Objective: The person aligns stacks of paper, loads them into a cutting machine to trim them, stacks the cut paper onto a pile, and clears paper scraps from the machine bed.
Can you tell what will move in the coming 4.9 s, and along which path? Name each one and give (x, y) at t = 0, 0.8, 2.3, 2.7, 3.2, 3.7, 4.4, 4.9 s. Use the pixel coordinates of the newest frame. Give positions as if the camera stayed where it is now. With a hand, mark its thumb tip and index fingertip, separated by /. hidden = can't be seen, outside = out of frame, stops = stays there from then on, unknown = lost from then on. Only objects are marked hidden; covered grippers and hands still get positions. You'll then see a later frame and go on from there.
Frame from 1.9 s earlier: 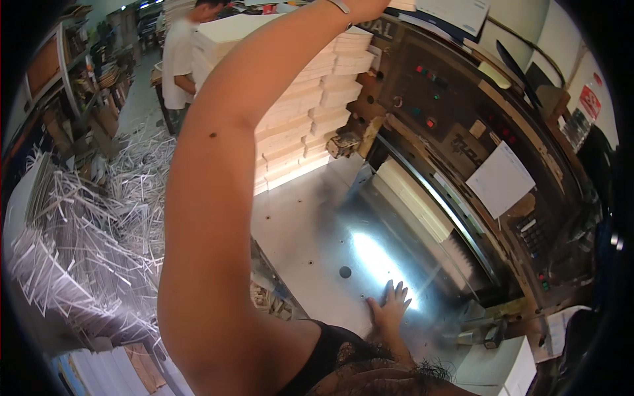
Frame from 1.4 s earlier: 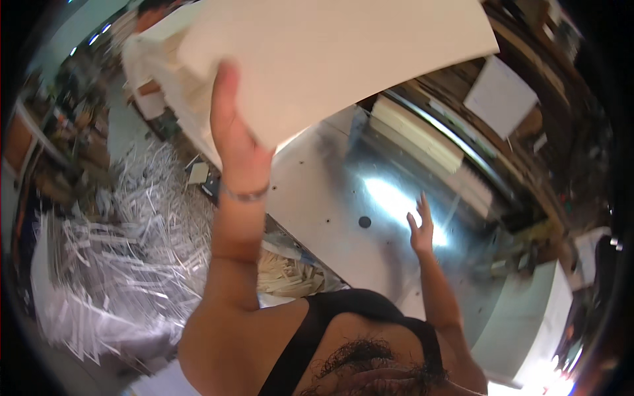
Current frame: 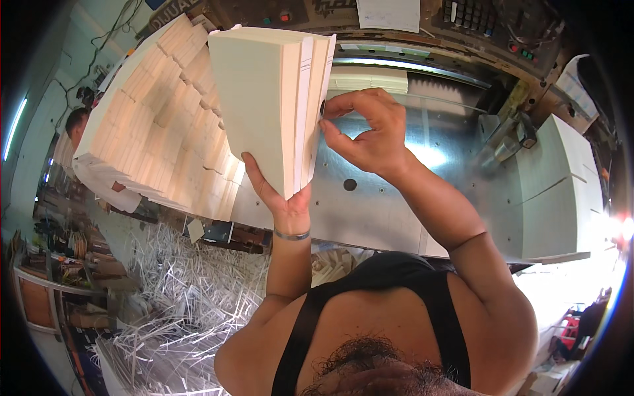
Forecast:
cream paper stack: (269, 104) (279, 92) (366, 173) (388, 183) (387, 180) (396, 204) (396, 203) (434, 231)
left hand: (242, 156)/(262, 125) (245, 145)/(262, 117) (331, 183)/(335, 174) (357, 201)/(348, 174) (364, 205)/(356, 179) (369, 220)/(356, 204) (371, 223)/(362, 201) (405, 230)/(403, 211)
right hand: (327, 121)/(331, 109) (341, 103)/(344, 103) (402, 171)/(392, 157) (408, 203)/(407, 186) (404, 205)/(405, 187) (411, 218)/(410, 206) (408, 224)/(408, 202) (437, 252)/(442, 240)

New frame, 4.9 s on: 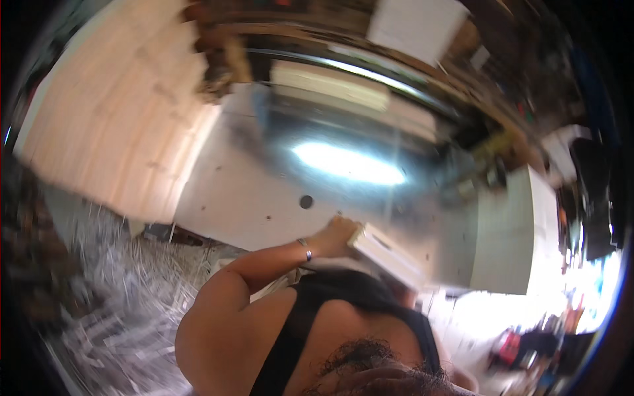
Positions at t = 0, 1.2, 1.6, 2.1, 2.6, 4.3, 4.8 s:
cream paper stack: (388, 257) (396, 267) (407, 278) (417, 282) (391, 234) (352, 218) (352, 222)
left hand: (359, 255)/(359, 235) (381, 262)/(393, 251) (391, 262)/(424, 240) (396, 269)/(416, 256) (362, 240)/(370, 213) (349, 235)/(352, 221) (350, 239)/(353, 225)
right hand: (387, 277)/(394, 266) (387, 288)/(404, 280) (392, 291)/(401, 284) (397, 293)/(412, 284) (402, 263)/(424, 241) (369, 233)/(377, 210) (369, 238)/(376, 214)

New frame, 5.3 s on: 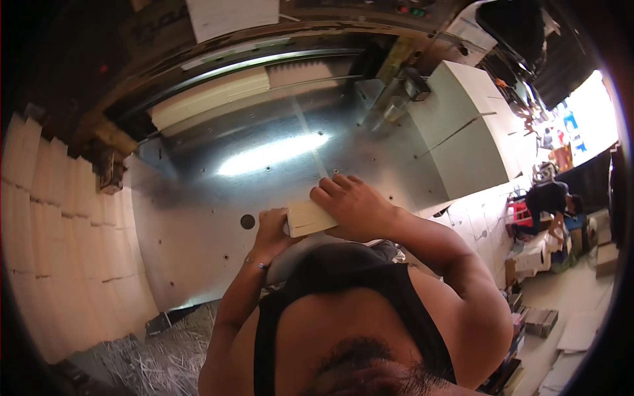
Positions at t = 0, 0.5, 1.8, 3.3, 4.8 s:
cream paper stack: (312, 217) (314, 216) (342, 217) (381, 226) (372, 192)
left hand: (305, 233)/(300, 217) (303, 239)/(294, 218) (312, 234)/(308, 209) (341, 229)/(343, 203) (348, 186)/(332, 156)
right hand: (329, 225)/(319, 198) (334, 228)/(324, 199) (354, 232)/(358, 218) (388, 249)/(394, 238) (399, 221)/(394, 225)

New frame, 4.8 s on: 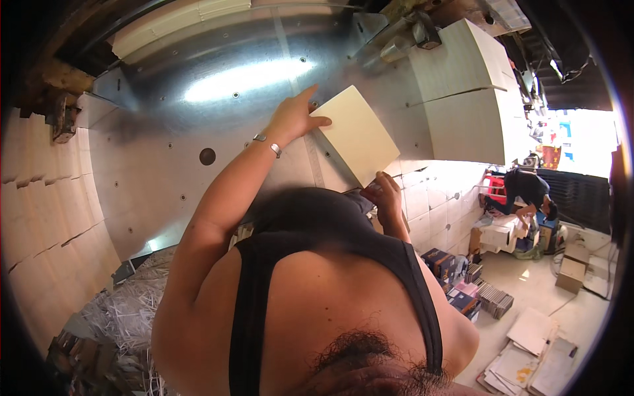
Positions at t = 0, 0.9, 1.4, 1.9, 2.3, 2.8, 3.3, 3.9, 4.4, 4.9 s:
cream paper stack: (355, 135) (340, 22) outside outside outside outside outside outside outside outside
left hand: (329, 124)/(316, 88) (332, 60)/(314, 43) (321, 16)/(313, 5) outside outside outside outside outside outside (269, 70)/(254, 42)
right hand: (379, 172)/(373, 174) (340, 61)/(349, 62) (321, 25)/(344, 22) (309, 4)/(329, 4) (299, 3)/(331, 3) (295, 2)/(330, 3) (294, 3)/(325, 1) unknown

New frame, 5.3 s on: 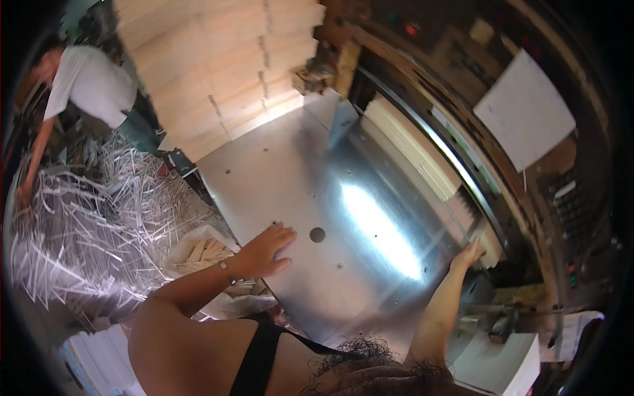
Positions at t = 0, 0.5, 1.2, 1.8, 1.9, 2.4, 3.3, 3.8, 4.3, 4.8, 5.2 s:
cream paper stack: hidden outside outside outside outside outside (160, 9) (371, 226) (338, 253) (345, 285) (361, 296)
left hand: (291, 262)/(298, 233) (222, 123)/(208, 88) outside (93, 25)/(117, 10) (90, 31)/(110, 18) (115, 22)/outside (100, 45)/(96, 11) (277, 239)/(299, 185) (315, 286)/(337, 269) (317, 283)/(335, 230) (326, 281)/(351, 249)
right hand: (479, 239)/(485, 249) (387, 274)/(420, 253) (392, 272)/(416, 257) (392, 271)/(414, 256) (392, 271)/(414, 257) (392, 272)/(415, 256) (392, 259)/(419, 243) (393, 285)/(438, 218) (359, 276)/(392, 253) (353, 302)/(377, 279) (366, 327)/(406, 311)

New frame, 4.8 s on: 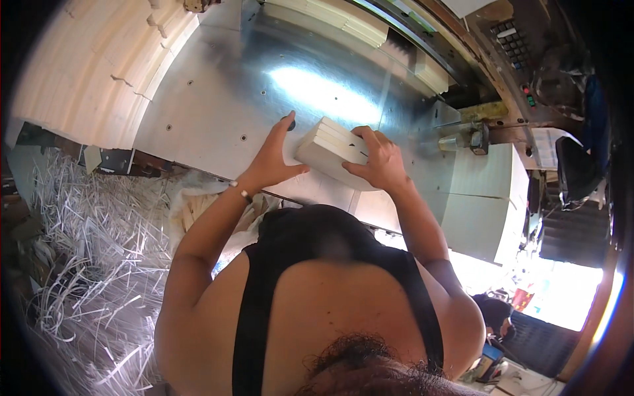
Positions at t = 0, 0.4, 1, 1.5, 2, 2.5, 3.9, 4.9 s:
cream paper stack: (337, 153) (350, 156) (352, 180) (383, 205) (393, 215) (395, 218) (400, 214) (399, 214)
left hand: (307, 168)/(293, 114) (313, 161)/(315, 122) (324, 176)/(328, 158) (351, 190)/(368, 172) (371, 197)/(393, 184) (373, 196)/(398, 171) (376, 195)/(397, 179) (377, 185)/(395, 175)
right hand: (349, 164)/(358, 134) (370, 179)/(394, 149) (360, 197)/(366, 186) (374, 226)/(383, 220) (377, 234)/(390, 231) (381, 241)/(389, 241) (381, 234)/(390, 233) (378, 235)/(389, 233)

